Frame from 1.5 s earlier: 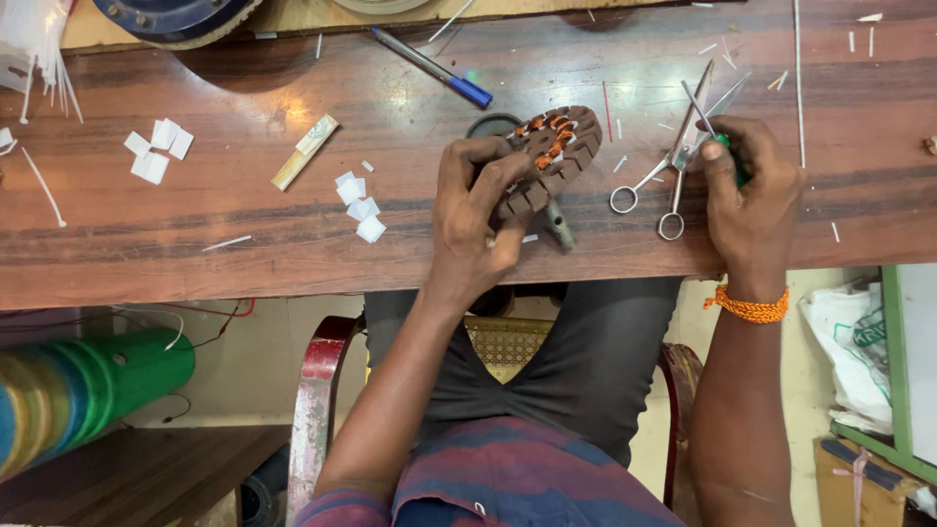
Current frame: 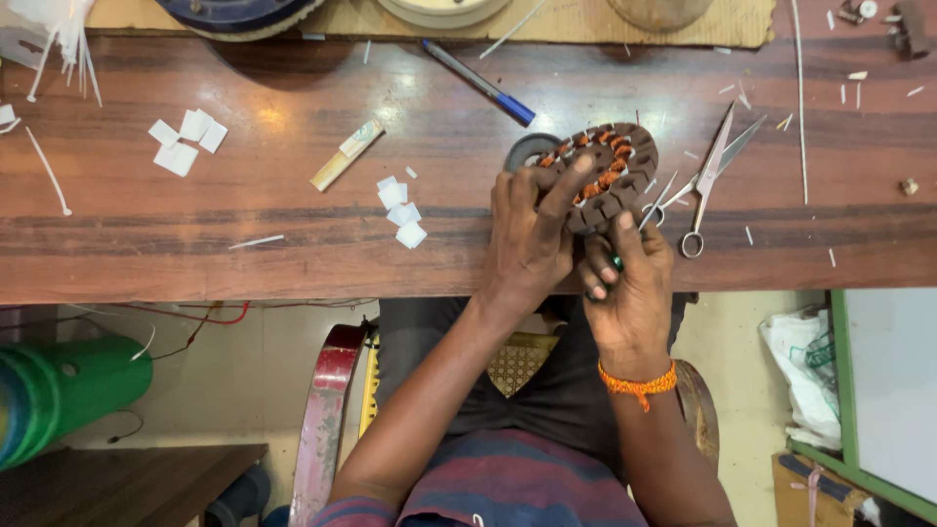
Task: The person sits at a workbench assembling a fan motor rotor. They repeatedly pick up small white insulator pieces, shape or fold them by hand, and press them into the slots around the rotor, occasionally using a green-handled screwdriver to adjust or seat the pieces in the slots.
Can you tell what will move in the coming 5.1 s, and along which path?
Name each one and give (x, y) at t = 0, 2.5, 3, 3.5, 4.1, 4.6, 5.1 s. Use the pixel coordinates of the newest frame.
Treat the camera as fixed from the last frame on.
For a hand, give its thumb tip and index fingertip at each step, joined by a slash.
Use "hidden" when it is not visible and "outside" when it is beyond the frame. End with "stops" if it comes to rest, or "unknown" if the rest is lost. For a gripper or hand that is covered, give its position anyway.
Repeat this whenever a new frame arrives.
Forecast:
fan motor rotor with copper windings and shaft: (603, 176) (569, 177) stops
green-handled screwdriver: (621, 252) hidden hidden (875, 164) stops
steel scissors: (703, 183) (703, 183) (703, 183) (705, 188) (740, 255) (568, 371) (560, 364)
small white insulator piece: (411, 236) (411, 236) (389, 261) (361, 286) (494, 310) (548, 330) (542, 330)
left hand: (557, 215)/(581, 154) (417, 269)/(384, 219) (392, 299)/(373, 263) (357, 290)/(337, 285) (482, 311)/(481, 292) (539, 325)/(540, 314) (534, 324)/(534, 318)

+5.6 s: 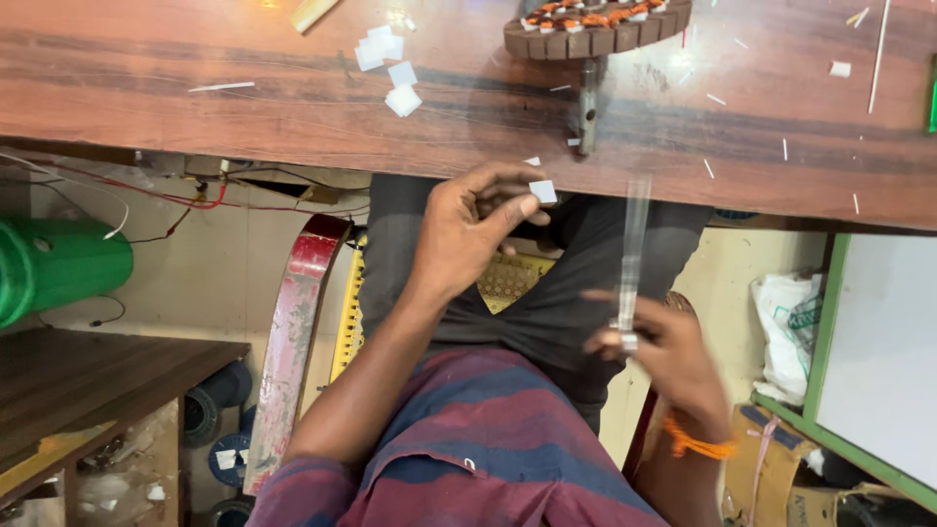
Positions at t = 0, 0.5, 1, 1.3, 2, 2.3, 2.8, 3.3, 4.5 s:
steel scissors: (632, 271) (773, 99) (770, 73) stops
small white insulator piece: (543, 192) (547, 231) (543, 217) (551, 223) (537, 199) (549, 202) (530, 220) (547, 248) (528, 245)
left hand: (530, 200)/(536, 176) (536, 224)/(540, 218) (533, 218)/(533, 211) (537, 224)/(540, 224) (537, 209)/(535, 183) (540, 214)/(540, 196) (515, 222)/(519, 208) (533, 249)/(530, 244) (522, 260)/(525, 231)
right hand: (603, 338)/(595, 296) (769, 163)/(793, 120) (553, 225)/(557, 208) (558, 236)/(568, 224) (552, 201)/(554, 199) (552, 204)/(565, 184) (531, 226)/(544, 213) (543, 255)/(565, 245) (533, 236)/(535, 234)

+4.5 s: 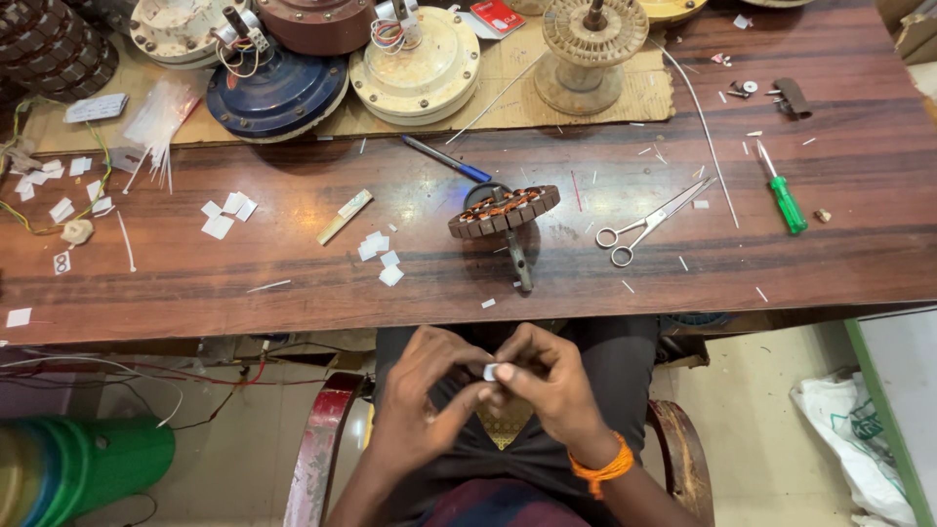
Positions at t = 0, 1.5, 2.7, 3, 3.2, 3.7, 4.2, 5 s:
fan motor rotor with copper windings and shaft: (504, 214) (513, 214) (503, 198) (501, 191) (500, 191) (488, 208) stops
small white insulator piece: (492, 372) (550, 360) (551, 357) (547, 357) (547, 356) (567, 354) (614, 307) (503, 229)
left hand: (486, 384)/(481, 360) (510, 239)/(488, 161) (506, 211)/(508, 133) (503, 206)/(500, 134) (501, 204)/(505, 134) (494, 221)/(486, 147) (490, 229)/(488, 168) (495, 226)/(478, 157)
right hand: (500, 366)/(503, 363) (558, 358)/(559, 357) (561, 356)/(560, 353) (556, 356)/(557, 352) (555, 355)/(556, 351) (577, 352)/(577, 348) (618, 308)/(624, 301) (509, 227)/(512, 223)

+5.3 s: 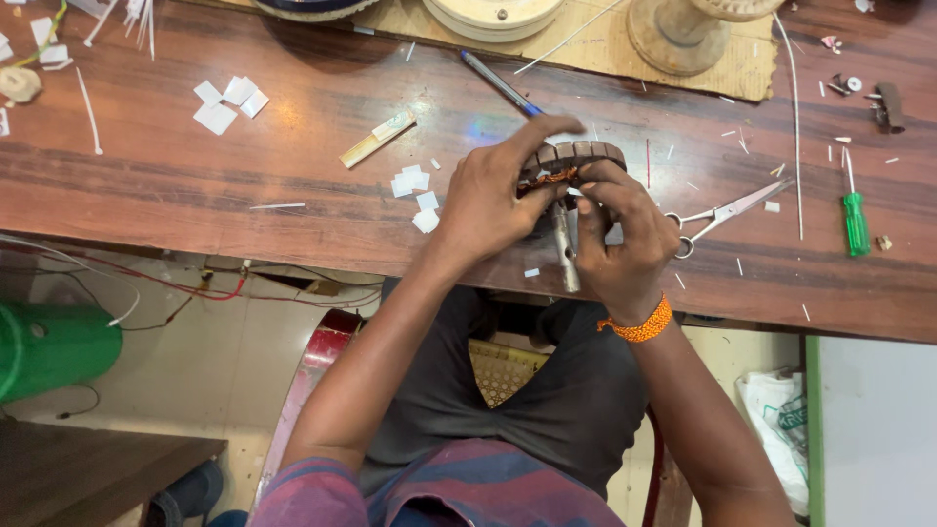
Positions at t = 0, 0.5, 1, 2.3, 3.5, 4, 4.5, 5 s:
fan motor rotor with copper windings and shaft: (570, 168) (565, 184) (575, 168) (588, 176) (609, 194) (609, 191) (600, 172) (596, 160)
small white insulator piece: (574, 192) (567, 208) (577, 195) (598, 188) (614, 207) (610, 203) (592, 185) (593, 171)
left hand: (558, 189)/(568, 130) (557, 202)/(569, 135) (562, 182)/(566, 162) (579, 196)/(574, 165) (589, 215)/(585, 182) (585, 215)/(586, 180) (583, 199)/(574, 167) (585, 189)/(583, 154)
right hand: (582, 192)/(594, 190) (576, 196)/(589, 198) (583, 191)/(597, 192) (610, 188)/(616, 184) (631, 216)/(624, 208) (624, 215)/(618, 207) (616, 197)/(599, 185) (627, 192)/(598, 172)

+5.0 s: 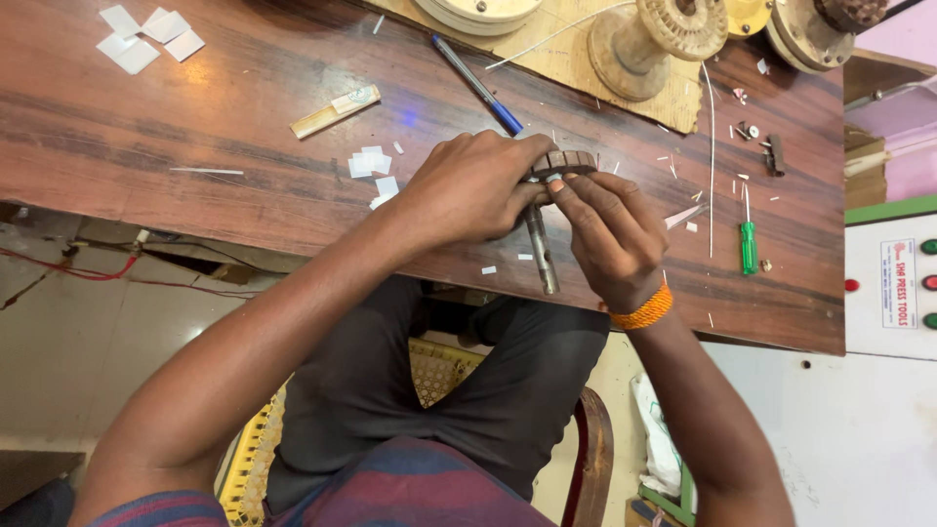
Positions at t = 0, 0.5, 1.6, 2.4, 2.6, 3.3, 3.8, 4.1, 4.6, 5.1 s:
fan motor rotor with copper windings and shaft: (553, 167) (557, 182) (543, 181) (538, 196) (545, 197) (523, 201) (531, 165) (552, 184) (571, 192) (569, 202)
green-handled screwdriver: (747, 233) (747, 233) (747, 233) (747, 233) (747, 233) (747, 233) (747, 233) (747, 233) (778, 255) (729, 273)
small white insulator piece: (553, 177) (560, 192) hidden hidden hidden (629, 253) (590, 220) (582, 232) stops
left hand: (541, 193)/(541, 159) (549, 201)/(548, 177) (529, 201)/(549, 166) (513, 218)/(540, 131) (514, 224)/(543, 132) (492, 188)/(545, 159) (536, 167)/(526, 72) (534, 200)/(571, 105) (569, 217)/(567, 131) (560, 218)/(553, 179)
right hand: (580, 200)/(559, 178) (588, 216)/(571, 196) (555, 208)/(541, 195) (551, 213)/(541, 219) (540, 216)/(533, 221) (628, 254)/(646, 245) (595, 227)/(599, 207) (699, 226)/(699, 217) (772, 268)/(784, 252) (736, 277)/(774, 251)

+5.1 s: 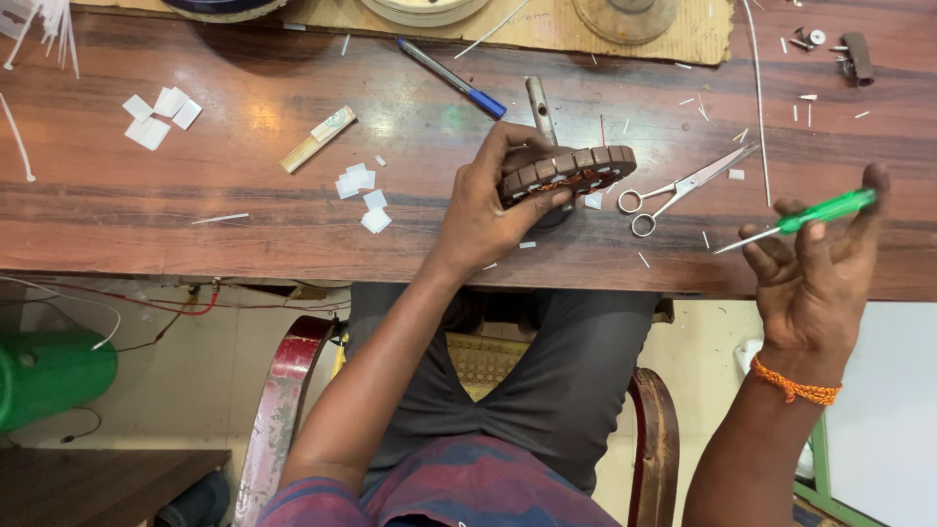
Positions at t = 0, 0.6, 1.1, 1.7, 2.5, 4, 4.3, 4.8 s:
fan motor rotor with copper windings and shaft: (567, 174) (565, 177) (560, 184) (562, 178) (579, 179) (584, 175) (584, 180) (589, 190)
green-handled screwdriver: (802, 220) (677, 175) (645, 165) (639, 195) (724, 167) (774, 159) (776, 138) (776, 138)
left hand: (561, 194)/(544, 153) (558, 199)/(550, 153) (564, 207)/(552, 157) (562, 200)/(538, 80) (555, 196)/(581, 145) (559, 185)/(577, 146) (555, 191)/(576, 151) (558, 212)/(582, 170)
right hand: (809, 224)/(870, 180) (636, 183)/(759, 133) (605, 176)/(703, 118) (617, 193)/(698, 177) (693, 158)/(793, 122) (779, 154)/(798, 135) (645, 193)/(633, 153) (601, 211)/(586, 174)

